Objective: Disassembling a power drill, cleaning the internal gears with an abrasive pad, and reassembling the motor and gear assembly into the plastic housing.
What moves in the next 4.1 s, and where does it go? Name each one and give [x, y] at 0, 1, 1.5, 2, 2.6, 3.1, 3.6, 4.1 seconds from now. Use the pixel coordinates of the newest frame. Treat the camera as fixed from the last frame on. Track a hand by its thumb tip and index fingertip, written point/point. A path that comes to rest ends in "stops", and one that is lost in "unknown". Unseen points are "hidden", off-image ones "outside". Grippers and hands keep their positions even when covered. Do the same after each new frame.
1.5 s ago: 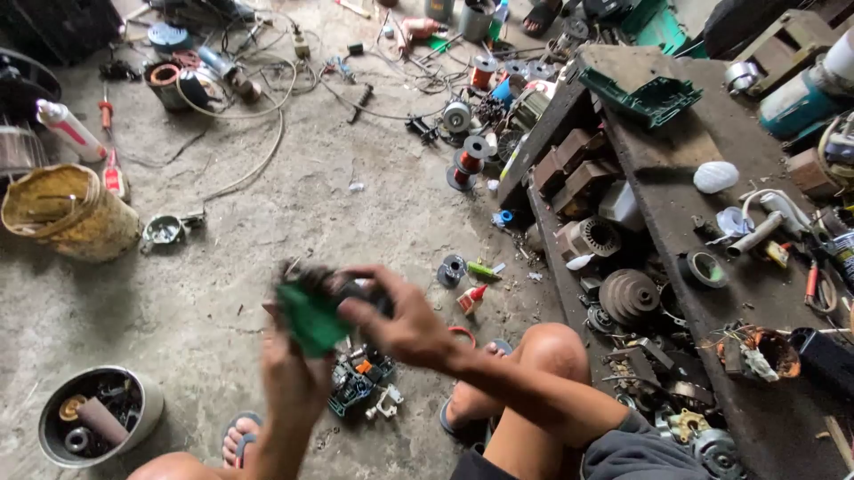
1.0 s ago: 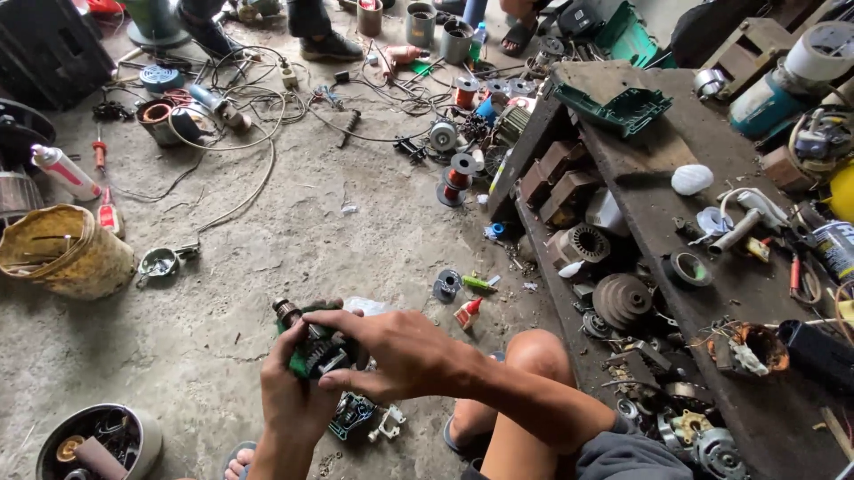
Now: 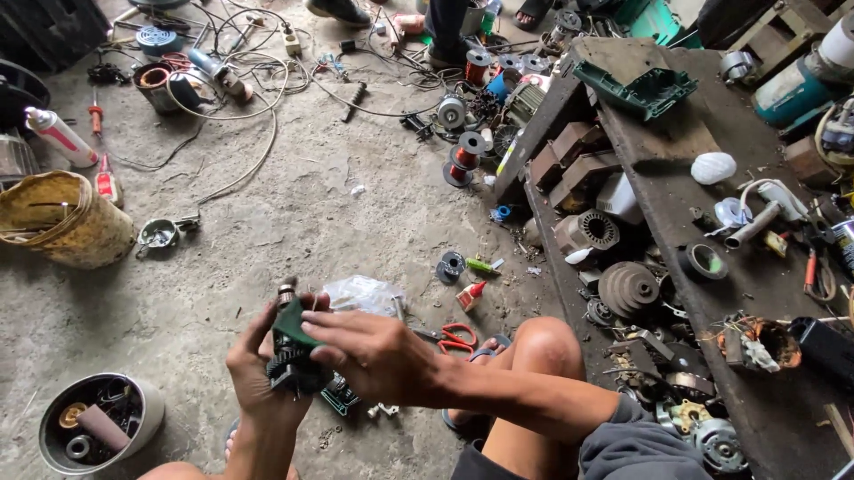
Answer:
green abrasive pad: [295, 325] [313, 369] [372, 287] [394, 280] [377, 307] [354, 334] [328, 353] [371, 278]
gear shaft with square metal plate: [294, 349] [328, 288] [317, 294] [261, 287] [271, 317] [293, 337] [317, 341] [311, 338]
left hand: [269, 307]/[307, 291] [231, 313]/[331, 280] [297, 291]/[320, 271] [236, 281]/[229, 282] [236, 288]/[265, 293] [260, 292]/[288, 308] [300, 304]/[318, 309] [296, 300]/[313, 314]
right hand: [317, 355]/[310, 333] [317, 420]/[285, 341] [344, 319]/[357, 287] [387, 262]/[411, 267] [354, 302]/[370, 279] [331, 339]/[322, 290] [317, 343]/[299, 331] [362, 251]/[348, 244]

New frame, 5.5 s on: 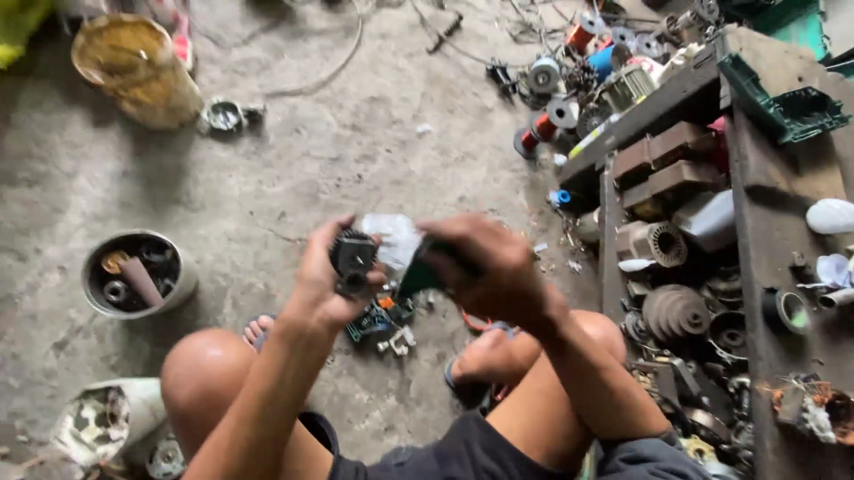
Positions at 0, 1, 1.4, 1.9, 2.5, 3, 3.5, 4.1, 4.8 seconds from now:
green abrasive pad: [434, 267] [510, 184] [394, 306] [371, 277] [382, 267] [391, 275] [398, 282] [393, 267] [370, 296]
gear shaft with square metal plate: [354, 260] [333, 271] [341, 275] [340, 254] [358, 272] [346, 276] [336, 280] [358, 260] [327, 256]
left hand: [349, 210]/[361, 234] [332, 232]/[351, 245] [339, 237]/[356, 246] [334, 217]/[349, 233] [361, 224]/[364, 243] [375, 251]/[383, 265] [335, 236]/[347, 248] [348, 201]/[360, 231] [310, 218]/[329, 232]
right hand: [418, 252]/[419, 230] [502, 173]/[553, 136] [382, 288]/[368, 254] [359, 247]/[350, 234] [371, 264]/[359, 276] [357, 323]/[363, 321] [386, 274]/[391, 256] [377, 259]/[379, 229] [362, 273]/[369, 256]

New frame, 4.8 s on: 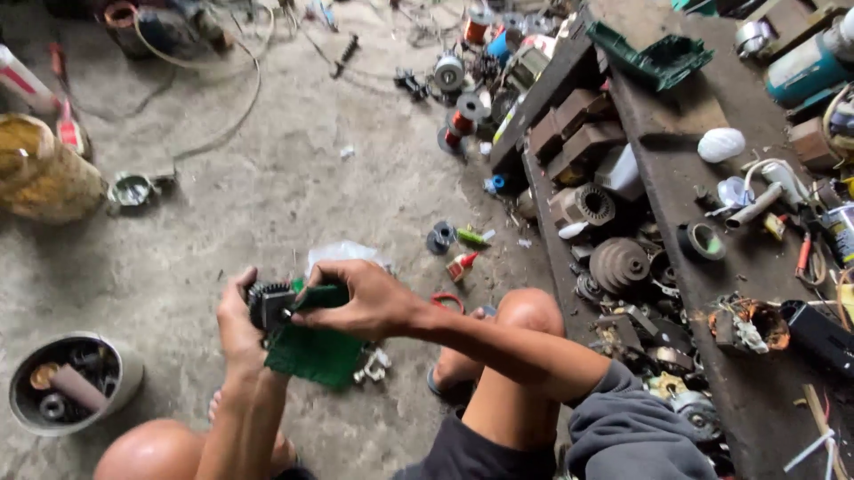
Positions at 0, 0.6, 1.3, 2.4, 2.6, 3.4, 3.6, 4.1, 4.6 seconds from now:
green abrasive pad: [315, 344] [372, 291] [373, 345] [373, 336] stops
gear shaft with square metal plate: [272, 305] [206, 317] [211, 333] [208, 344] [214, 348] [266, 328] [285, 313] [267, 296] [268, 295]
cylindrical metal spindle with round gear: [351, 307] [351, 307] [351, 307] [351, 307] [351, 307] [346, 293] [372, 305] [387, 314] [363, 311]
left hand: [244, 273]/[269, 281] [157, 305]/[179, 294] [172, 295]/[189, 298] [187, 317]/[189, 315] [191, 320]/[194, 319] [288, 333]/[266, 331] [274, 318]/[275, 316] [281, 303]/[281, 307] [290, 303]/[289, 303]
right hand: [302, 322]/[307, 302] [385, 285]/[367, 285] [377, 330]/[388, 333] [343, 310]/[340, 299] [340, 305]/[342, 297] [334, 276]/[333, 289] [363, 290]/[364, 298] [370, 292]/[364, 300] [345, 290]/[342, 299]

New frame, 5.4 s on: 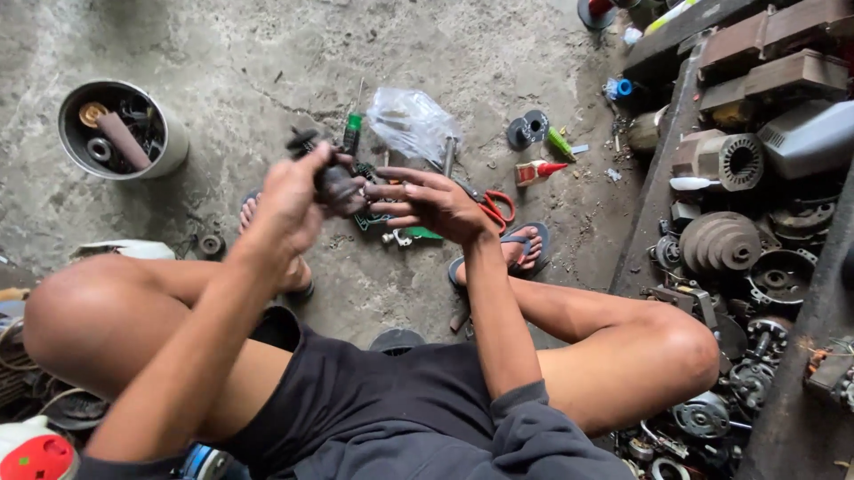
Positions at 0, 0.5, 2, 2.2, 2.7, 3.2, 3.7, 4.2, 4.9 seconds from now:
green abrasive pad: [420, 232] [420, 232] [405, 202] [406, 213] [443, 166] [332, 268] [427, 183] [401, 194] [396, 260]
cylindrical metal spindle with round gear: [328, 176] [242, 200] [264, 180] [284, 180] [319, 180] [288, 163] [363, 223] [356, 220] [356, 256]
left hand: [323, 144]/[335, 157] [241, 157]/[252, 165] [260, 135]/[283, 147] [272, 137]/[295, 146] [309, 143]/[336, 118] [277, 116]/[287, 148] [364, 225]/[381, 229] [355, 225]/[374, 236] [357, 271]/[363, 266]
right hand: [407, 192]/[381, 170] [404, 191]/[406, 186] [406, 206]/[409, 172] [412, 205]/[418, 189] [465, 166]/[461, 133] [356, 253]/[310, 247] [436, 189]/[407, 152] [405, 218]/[381, 197] [362, 271]/[360, 238]

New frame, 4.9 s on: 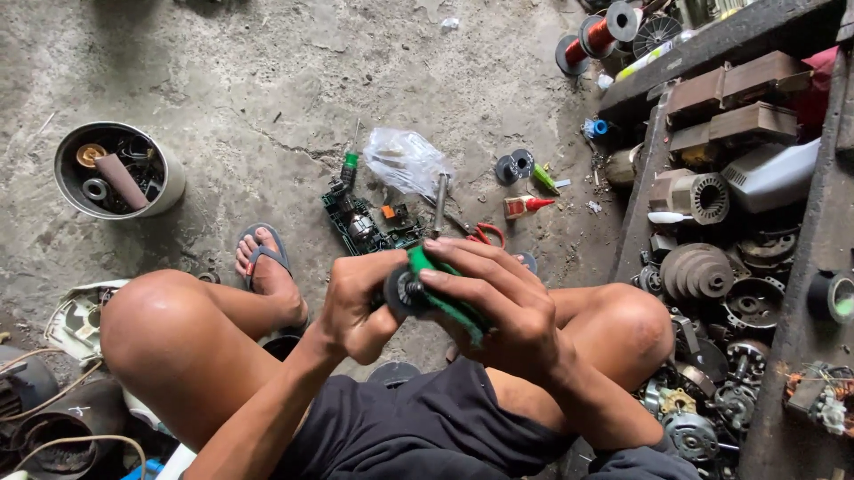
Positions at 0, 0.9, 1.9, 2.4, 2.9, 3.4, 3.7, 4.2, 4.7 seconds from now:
green abrasive pad: [444, 293] [463, 275] [462, 303] [451, 290] [471, 315] [475, 296] [474, 294] [486, 297] [517, 306]
cylindrical metal spindle with round gear: [407, 291] [422, 258] [395, 295] [391, 302] [399, 308] [410, 282] [416, 260] [422, 288] [441, 310]
left hand: [407, 304]/[410, 300] [429, 272]/[412, 253] [389, 298]/[386, 313] [375, 316]/[386, 326] [370, 311]/[426, 299] [424, 321]/[437, 264] [433, 267]/[440, 227] [437, 316]/[443, 259] [440, 363]/[469, 288]
right hand: [425, 305]/[422, 274] [462, 280]/[460, 263] [460, 309]/[449, 295] [450, 307]/[445, 300] [462, 362]/[450, 316] [449, 307]/[444, 281] [447, 301]/[440, 282] [473, 318]/[459, 277] [486, 298]/[488, 278]

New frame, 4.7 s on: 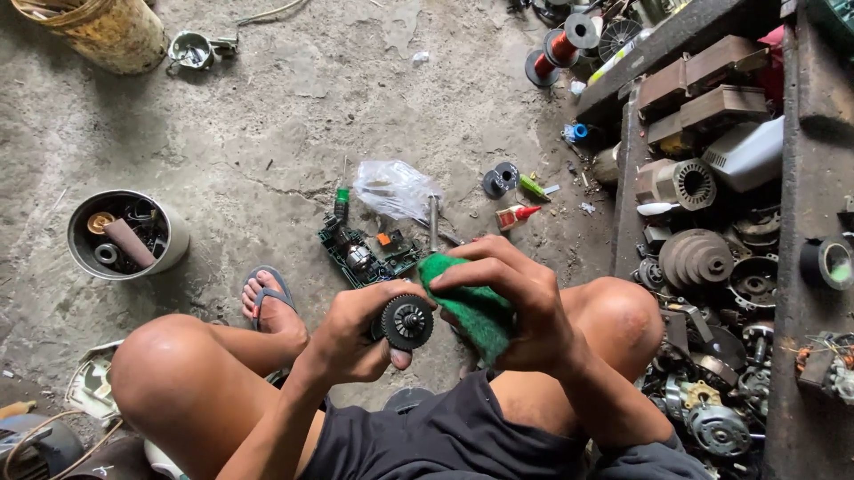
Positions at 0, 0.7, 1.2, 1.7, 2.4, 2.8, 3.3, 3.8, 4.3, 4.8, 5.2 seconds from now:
green abrasive pad: [467, 307] [445, 303] [440, 302] [437, 295] [435, 330] [460, 304] [461, 314] [446, 398] [484, 243] [442, 262] [433, 256]
cylindrical metal spindle with round gear: [404, 321] [375, 294] [367, 295] [388, 303] [395, 339] [428, 327] [438, 366] [414, 343] [390, 320] [387, 272] [375, 259]
left hand: [405, 372]/[431, 298] [360, 293]/[393, 305] [354, 294]/[386, 306] [375, 302]/[414, 287] [399, 324]/[415, 305] [425, 339]/[425, 348] [465, 398]/[462, 359] [452, 412]/[450, 378] [432, 322]/[410, 329] [393, 297]/[405, 256] [382, 277]/[371, 233]
right hand: [437, 303]/[437, 284] [418, 313]/[413, 278] [415, 317]/[410, 282] [416, 333]/[411, 272] [444, 333]/[407, 300] [458, 321]/[440, 291] [452, 350]/[439, 331] [474, 398]/[430, 410] [447, 265]/[444, 245] [406, 273]/[397, 227] [403, 270]/[385, 241]

